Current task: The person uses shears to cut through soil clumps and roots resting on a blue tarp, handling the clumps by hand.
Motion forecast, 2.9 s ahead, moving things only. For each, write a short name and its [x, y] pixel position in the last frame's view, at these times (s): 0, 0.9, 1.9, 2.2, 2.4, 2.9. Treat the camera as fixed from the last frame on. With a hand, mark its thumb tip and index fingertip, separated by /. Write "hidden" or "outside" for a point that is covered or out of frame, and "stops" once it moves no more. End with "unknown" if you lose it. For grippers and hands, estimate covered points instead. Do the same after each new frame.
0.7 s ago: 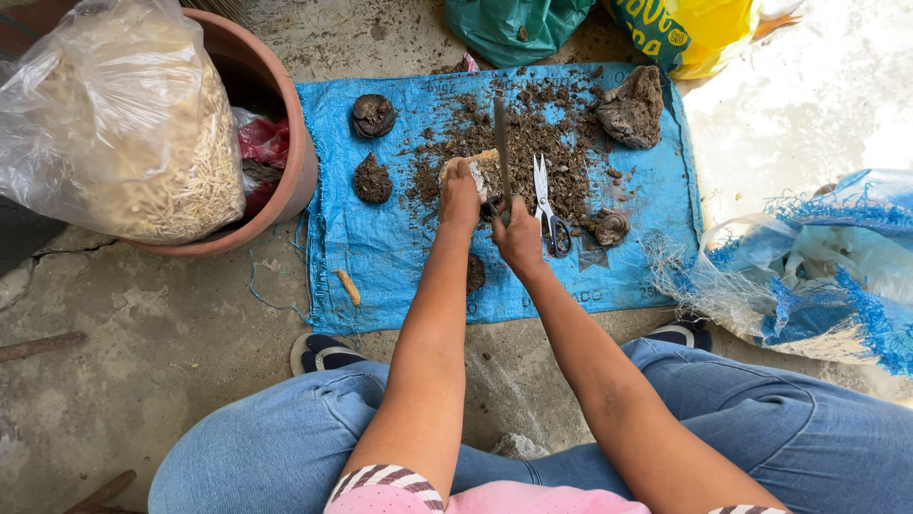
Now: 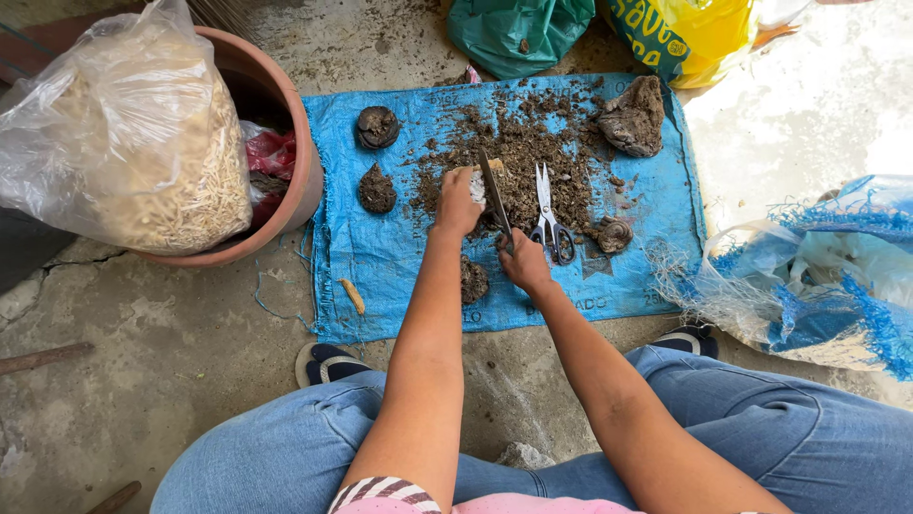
long knife with dark handle: [496, 201] [498, 156] [499, 171] [498, 168] [488, 196] [484, 188]
left hand: [480, 207]/[468, 169] [466, 173]/[465, 172] [467, 184]/[458, 170] [461, 170]/[456, 171] stops
right hand: [501, 250]/[508, 243] [498, 212]/[506, 203] [495, 222]/[502, 216] [497, 221]/[503, 215] [490, 245]/[497, 233] [488, 241]/[492, 229]

